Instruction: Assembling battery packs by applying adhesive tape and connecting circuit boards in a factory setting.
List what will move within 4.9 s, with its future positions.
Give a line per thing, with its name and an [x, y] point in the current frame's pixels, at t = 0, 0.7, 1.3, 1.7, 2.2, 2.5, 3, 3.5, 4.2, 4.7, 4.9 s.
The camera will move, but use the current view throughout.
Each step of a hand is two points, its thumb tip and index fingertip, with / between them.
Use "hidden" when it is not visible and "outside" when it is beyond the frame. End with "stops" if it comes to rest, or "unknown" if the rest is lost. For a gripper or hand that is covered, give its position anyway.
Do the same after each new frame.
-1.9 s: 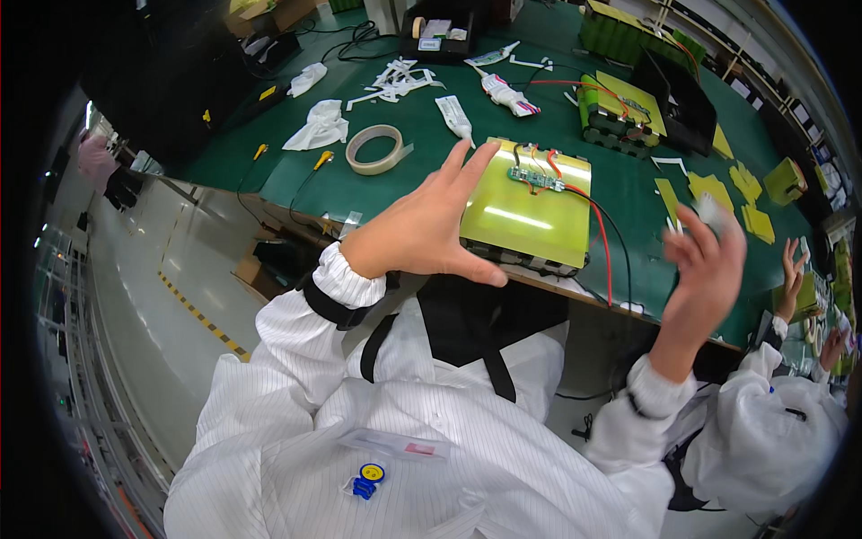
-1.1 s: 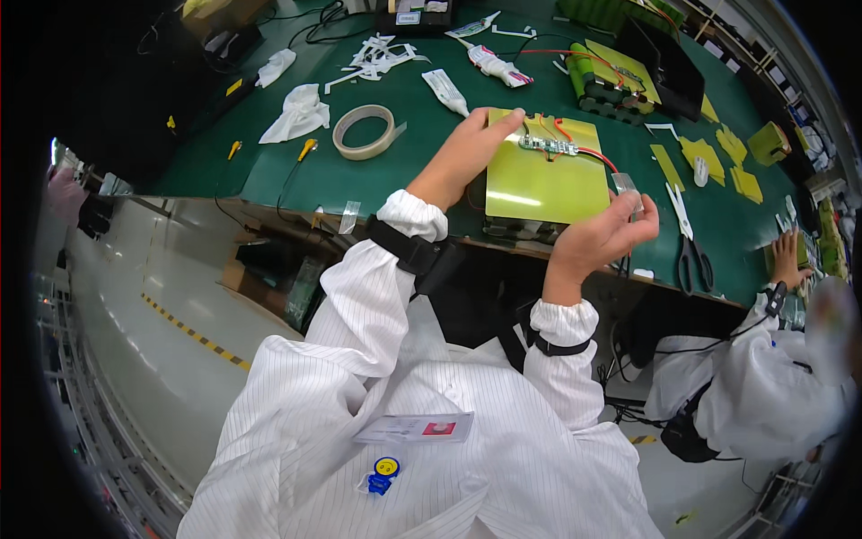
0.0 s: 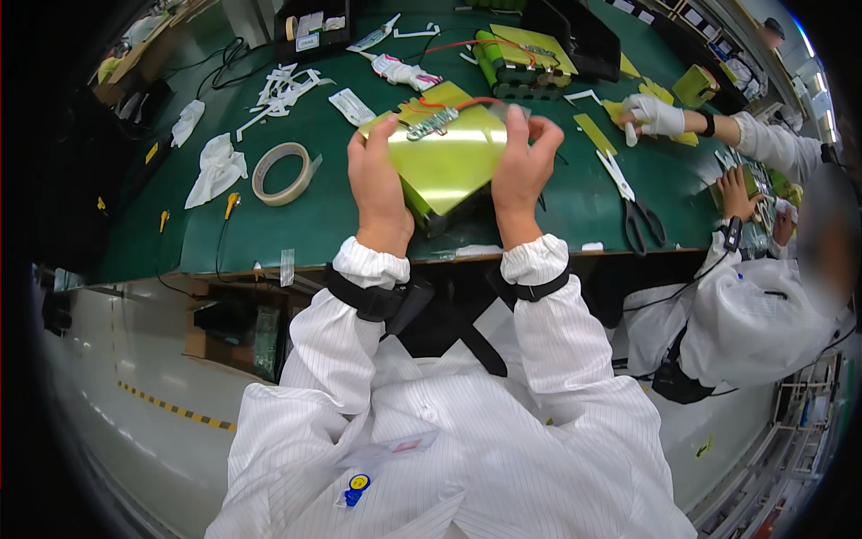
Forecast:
green battery pack with yellow sheet and circuit board: [442, 156] [514, 168] [520, 157] [521, 156] [518, 155] [517, 152] [513, 149] [513, 150] [522, 154] stops
short strip of translucent tape: [506, 113] [594, 188] [597, 155] [592, 154] [570, 160] [573, 154] [568, 163] [562, 168] [540, 98] [534, 97] [532, 97]
left hand: [384, 117]/[386, 115] [470, 205]/[442, 165] [472, 170]/[444, 143] [484, 189]/[462, 140] [494, 190]/[464, 153] [493, 194]/[463, 152] [496, 201]/[464, 152] [495, 201]/[465, 156] stops
right hand: [500, 111]/[527, 121] [609, 188]/[611, 180] [589, 149]/[603, 147] [596, 161]/[623, 152] [575, 159]/[594, 139] [576, 155]/[593, 133] [564, 159]/[586, 138] [555, 168]/[588, 144] [540, 97]/[552, 99] [539, 89]/[558, 104] [539, 90]/[557, 106]

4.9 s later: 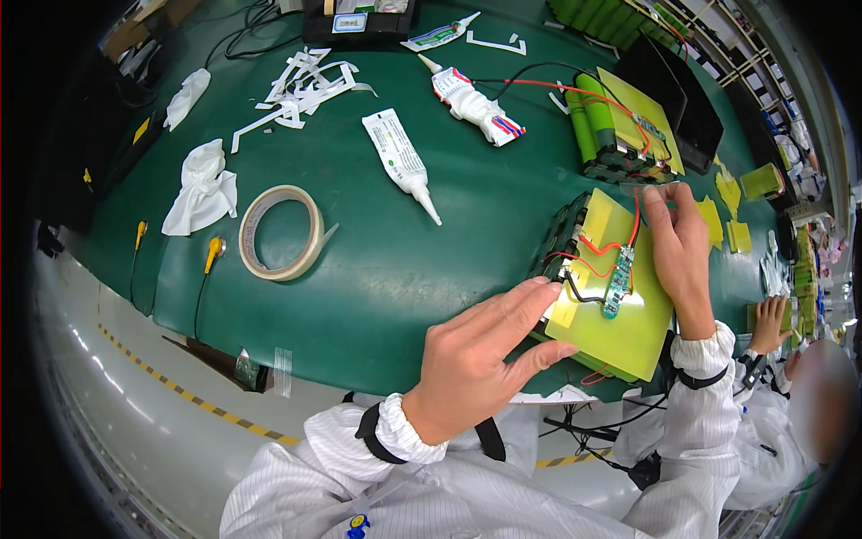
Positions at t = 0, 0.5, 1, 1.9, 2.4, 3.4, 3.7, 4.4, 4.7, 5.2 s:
green battery pack with yellow sheet and circuit board: [610, 284] [614, 282] [618, 283] [622, 285] [631, 285] [627, 283] [616, 291] [620, 291] [619, 286] [611, 282]
short strip of translucent tape: [633, 191] [624, 184] [629, 178] hidden hidden [676, 196] [688, 228] [710, 319] [697, 314] [663, 321]
left hand: [568, 352]/[551, 284] [568, 351]/[556, 271] [568, 351]/[556, 273] [572, 358]/[561, 270] [562, 346]/[563, 272] [582, 342]/[546, 266] [584, 343]/[546, 271] [574, 345]/[549, 280] [573, 344]/[548, 283] [567, 340]/[544, 280]
right hand: [646, 190]/[654, 208] [640, 175]/[641, 192] [644, 167]/[646, 193] [651, 180]/[664, 201] [649, 180]/[649, 199] [681, 188]/[689, 189] [714, 206]/[711, 210] [733, 332]/[710, 296] [711, 335]/[713, 289] [677, 337]/[690, 276]

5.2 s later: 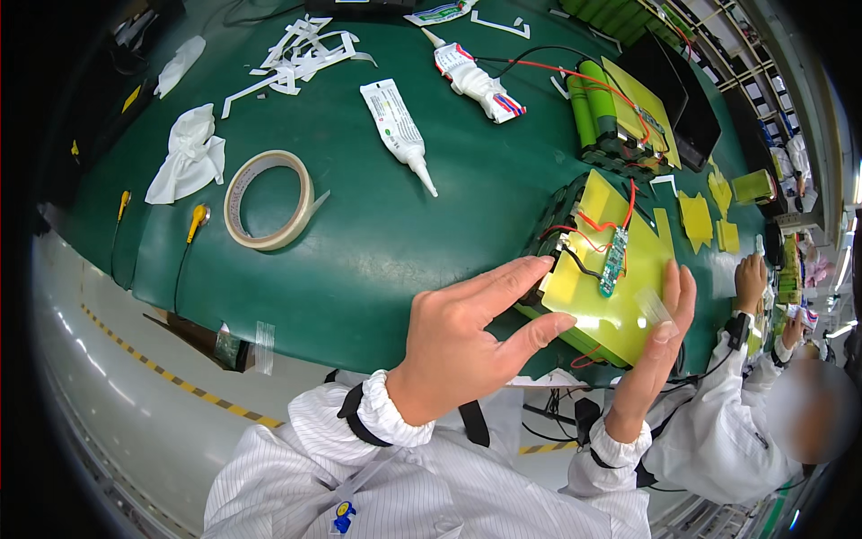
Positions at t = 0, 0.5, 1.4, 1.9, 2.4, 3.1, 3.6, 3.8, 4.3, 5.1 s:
green battery pack with yellow sheet and circuit board: [606, 267] [603, 267] [605, 261] [616, 279] [622, 295] [608, 287] [617, 284] [615, 286] [608, 284] [627, 310]
short strip of translucent tape: [656, 310] [641, 318] [637, 286] [679, 286] [626, 393] [565, 391] [618, 364] [613, 361] [576, 360] [546, 371]
left hand: [562, 323]/[541, 260] [551, 308]/[537, 251] [545, 296]/[539, 237] [559, 310]/[582, 287] [566, 315]/[637, 255] [546, 292]/[593, 223] [548, 301]/[610, 232] [548, 298]/[620, 261] [544, 292]/[605, 238] [545, 393]/[543, 381]
right hand: [671, 326]/[683, 269] [645, 328]/[680, 276] [637, 297]/[671, 258] [685, 314]/[687, 264] [641, 422]/[635, 372] [565, 404]/[595, 370] [634, 366]/[627, 341] [626, 366]/[621, 343] [566, 380]/[573, 381] [531, 385]/[562, 392]

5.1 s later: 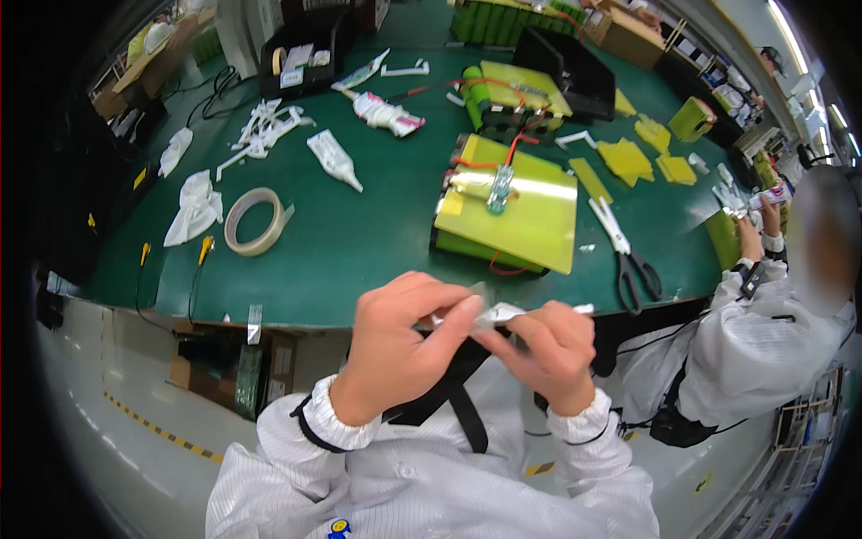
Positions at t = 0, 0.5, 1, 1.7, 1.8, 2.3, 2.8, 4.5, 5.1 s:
short strip of translucent tape: [478, 300] [502, 314] [573, 282] [610, 189] [606, 189] [598, 193] [603, 195] [502, 258] [505, 247]
left hand: [470, 307]/[468, 300] [489, 330]/[492, 314] [474, 266]/[491, 158] [475, 227]/[511, 199] [467, 227]/[506, 217] [484, 245]/[488, 161] [471, 244]/[507, 180] [476, 231]/[499, 160] [477, 232]/[497, 159]
right hand: [484, 331]/[511, 325] [486, 338]/[491, 331] [531, 312]/[559, 287] [548, 240]/[593, 202] [545, 239]/[583, 199] [547, 231]/[576, 199] [551, 231]/[582, 200] [499, 278]/[488, 277] [502, 263]/[495, 258]

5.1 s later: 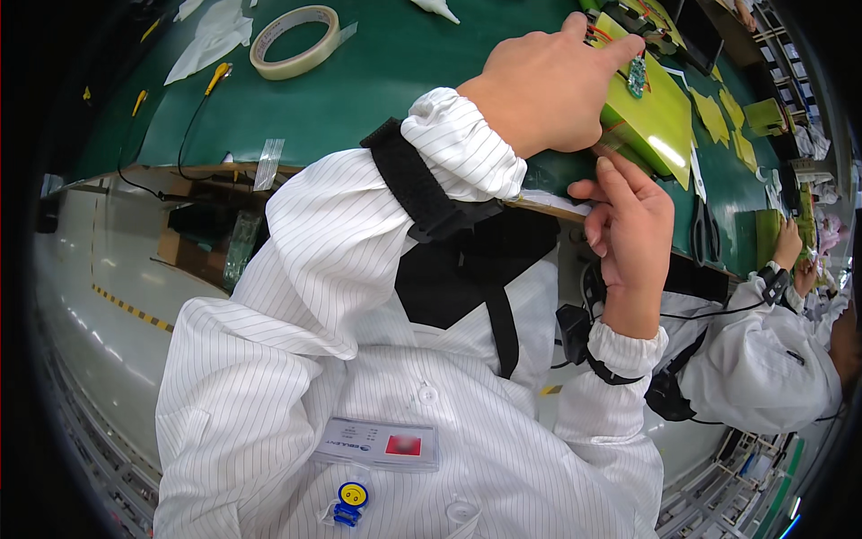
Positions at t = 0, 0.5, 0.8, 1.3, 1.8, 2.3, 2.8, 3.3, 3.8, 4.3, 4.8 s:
short strip of translucent tape: [609, 140] [608, 139] [606, 145] [612, 157] [616, 159] [609, 146] [611, 143] [605, 143] hidden hidden hidden
left hand: [580, 113]/[627, 48] [601, 123]/[639, 49] [600, 98]/[636, 30] [594, 94]/[638, 31] [593, 85]/[633, 30] [592, 82]/[631, 32] [591, 89]/[630, 36] [589, 86]/[631, 38] [603, 112]/[633, 40] [578, 108]/[620, 43] [578, 104]/[623, 44]
right hand: [605, 156]/[589, 149] [608, 148]/[586, 151] [607, 150]/[590, 153] [603, 176]/[588, 177] [608, 178]/[591, 178] [604, 159]/[584, 153] [589, 167]/[585, 152] [605, 145]/[578, 162] [603, 138]/[593, 165] [603, 143]/[595, 174] [602, 145]/[619, 173]

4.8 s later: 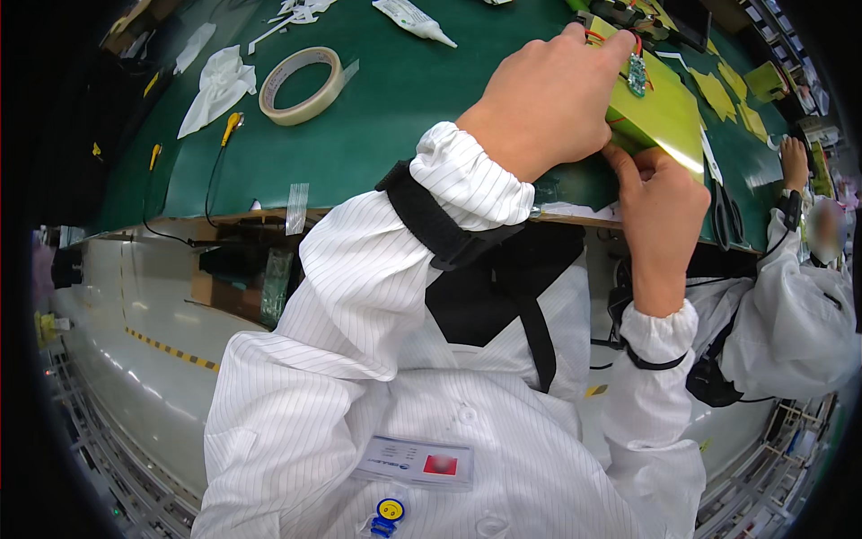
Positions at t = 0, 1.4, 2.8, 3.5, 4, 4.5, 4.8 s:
left hand: [585, 110]/[617, 42] [607, 113]/[615, 60] [600, 137]/[600, 25] [596, 139]/[626, 33] [536, 150]/[568, 37] [504, 177]/[513, 141] [529, 163]/[513, 89]
right hand: [614, 147]/[634, 172] [635, 135]/[664, 159] [627, 158]/[647, 194] [617, 159]/[632, 192] [617, 203]/[632, 227] [693, 193]/[707, 178] [660, 193]/[683, 151]

